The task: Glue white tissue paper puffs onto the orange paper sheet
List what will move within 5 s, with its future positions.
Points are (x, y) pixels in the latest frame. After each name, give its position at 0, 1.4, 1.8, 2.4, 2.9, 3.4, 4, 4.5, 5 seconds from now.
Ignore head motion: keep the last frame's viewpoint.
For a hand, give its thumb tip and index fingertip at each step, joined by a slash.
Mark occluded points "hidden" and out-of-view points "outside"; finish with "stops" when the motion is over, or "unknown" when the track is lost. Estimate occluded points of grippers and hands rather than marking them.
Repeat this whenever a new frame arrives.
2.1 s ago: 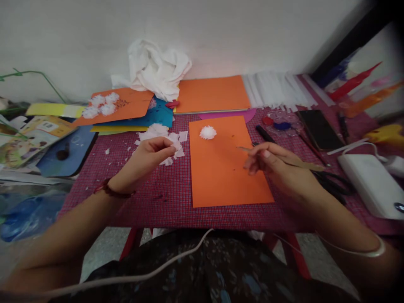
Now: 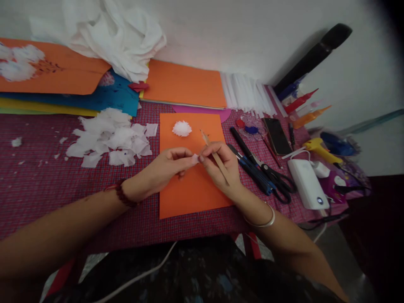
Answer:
thin wooden craft tool: (216, 157) (213, 161) (216, 152) (207, 157) (214, 154) (226, 171) (204, 162) (206, 148) (204, 150)
small white tissue piece: (195, 158) (193, 158) (195, 157) (194, 162) (197, 156) (194, 172) (174, 168) (186, 151) (186, 152)
left hand: (200, 162)/(194, 166) (197, 164)/(195, 170) (191, 163)/(191, 169) (193, 166)/(189, 174) (192, 158)/(192, 162) (198, 180)/(197, 171) (126, 151)/(132, 150) (87, 155)/(87, 157) (88, 175)/(93, 175)
right hand: (198, 157)/(205, 157) (198, 160)/(202, 162) (200, 153)/(207, 151) (193, 161)/(200, 158) (196, 155)/(204, 152) (189, 170)/(205, 159) (170, 166)/(189, 153) (186, 148)/(197, 143) (188, 150)/(195, 146)

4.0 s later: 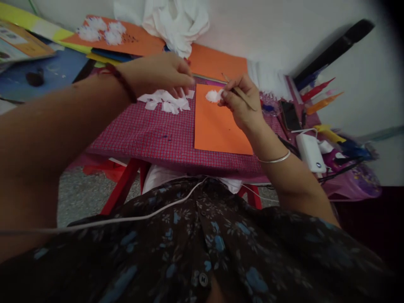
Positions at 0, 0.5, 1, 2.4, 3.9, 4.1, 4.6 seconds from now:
thin wooden craft tool: (240, 93) (236, 99) (233, 103) (243, 103) (229, 116) (228, 118) (231, 113)
small white tissue piece: (220, 95) (221, 99) (220, 103) (232, 99) (217, 115) (216, 119) (218, 120)
rectangular white tissue piece: (190, 94) (190, 94) (190, 94) (190, 94) (190, 94) (191, 93) (196, 79)
left hand: (192, 82)/(188, 90) (155, 94)/(153, 97) (152, 109)/(153, 112) (151, 121)/(153, 119) (192, 101)/(190, 106) (192, 94)/(185, 97) (197, 78)/(194, 82)
right hand: (219, 91)/(229, 90) (222, 96)/(229, 96) (222, 101)/(226, 101) (235, 99)/(238, 99) (218, 115)/(220, 116) (219, 117)/(219, 117) (221, 113)/(223, 114)

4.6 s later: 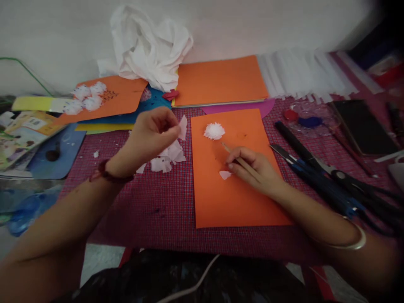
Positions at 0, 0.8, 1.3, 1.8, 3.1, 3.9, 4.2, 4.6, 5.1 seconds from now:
thin wooden craft tool: (244, 165) (242, 164) (247, 160) (258, 155) (283, 138) (282, 141) (282, 141) (266, 151) (274, 146)
small white tissue piece: (225, 175) (225, 175) (225, 175) (225, 175) (234, 127) (221, 225) (229, 183) (242, 153) (236, 133)
rectangular white tissue piece: (182, 128) (189, 179) stops
square white tissue piece: hidden hidden (195, 158) (229, 157) (198, 196) stops
left hand: (181, 130)/(178, 136) (159, 168)/(165, 164) (191, 162)/(187, 164) (230, 163)/(223, 165) (228, 131)/(226, 134) (215, 221)/(214, 234) (227, 183)/(221, 189) (246, 155)/(236, 156) (230, 133)/(226, 134)
right hand: (228, 167)/(231, 167) (226, 167)/(229, 166) (230, 165)/(233, 160) (235, 160)/(246, 157) (264, 137)/(270, 133) (261, 141)/(264, 140) (262, 140)/(263, 139) (245, 156)/(251, 150) (257, 144)/(258, 140)

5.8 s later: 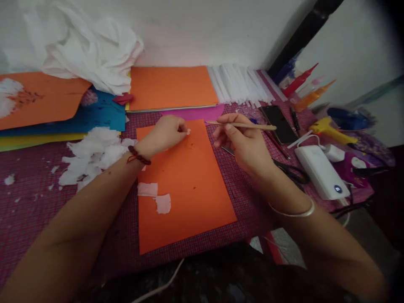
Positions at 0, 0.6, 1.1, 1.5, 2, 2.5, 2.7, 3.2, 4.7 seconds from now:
thin wooden craft tool: (243, 125) (216, 117) (213, 118) (213, 119) (212, 119) (210, 120) (210, 119) (213, 118) (215, 119)
small white tissue piece: (188, 132) (191, 135) (193, 137) (195, 139) (195, 139) (193, 140) stops
square white tissue piece: (163, 204) (163, 204) (163, 204) (163, 204) (163, 204) (163, 204) (163, 204) (163, 204) (176, 158)
left hand: (185, 133)/(184, 137) (191, 136)/(186, 141) (193, 138)/(189, 142) (196, 140)/(189, 144) (195, 141)/(188, 145) (191, 140)/(189, 143) (190, 139)/(190, 142) (191, 132)/(192, 131) (177, 154)/(176, 151)
right hand: (222, 119)/(220, 123) (207, 111)/(205, 122) (203, 115)/(203, 123) (204, 114)/(203, 124) (202, 115)/(202, 126) (201, 118)/(201, 127) (200, 118)/(201, 127) (203, 115)/(203, 125) (206, 116)/(206, 126)

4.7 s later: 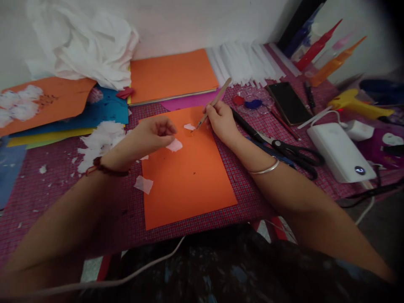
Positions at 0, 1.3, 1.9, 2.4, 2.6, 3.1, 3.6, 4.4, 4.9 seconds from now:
thin wooden craft tool: (213, 103) (212, 103) (222, 97) (215, 102) (214, 103) (213, 106) (218, 104) (210, 106) (212, 105)
square white tissue piece: (174, 145) (182, 160) (190, 132) (194, 130) (194, 130) (189, 128) stops
left hand: (175, 140)/(175, 138) (180, 158)/(182, 157) (185, 130)/(185, 129) (189, 127)/(189, 128) (189, 127)/(189, 128) (187, 114)/(186, 121) (186, 115)/(185, 121) (155, 144)/(155, 148) (143, 186)/(149, 186)
right hand: (203, 101)/(204, 112) (197, 102)/(201, 113) (209, 91)/(207, 104) (202, 105)/(202, 113) (202, 105)/(202, 113) (200, 107)/(202, 114) (207, 103)/(206, 111) (198, 107)/(200, 114) (197, 111)/(197, 118)

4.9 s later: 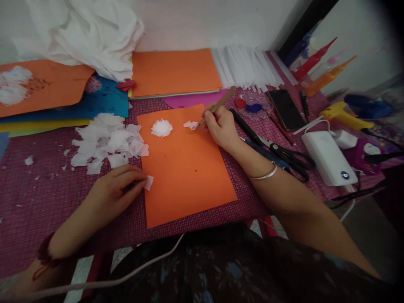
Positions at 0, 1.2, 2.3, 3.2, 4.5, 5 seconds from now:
thin wooden craft tool: (217, 105) (219, 106) (216, 106) (214, 106) (217, 107) (205, 114)
left hand: (143, 183)/(149, 183) (145, 180)/(150, 180) (146, 179)/(149, 178) (146, 178)/(149, 179) (139, 180)/(135, 185) (141, 177)/(143, 171)
right hand: (202, 110)/(201, 117) (203, 109)/(201, 116) (202, 109)/(202, 116) (200, 110)/(201, 115) (203, 106)/(204, 113) (193, 117)/(193, 119)

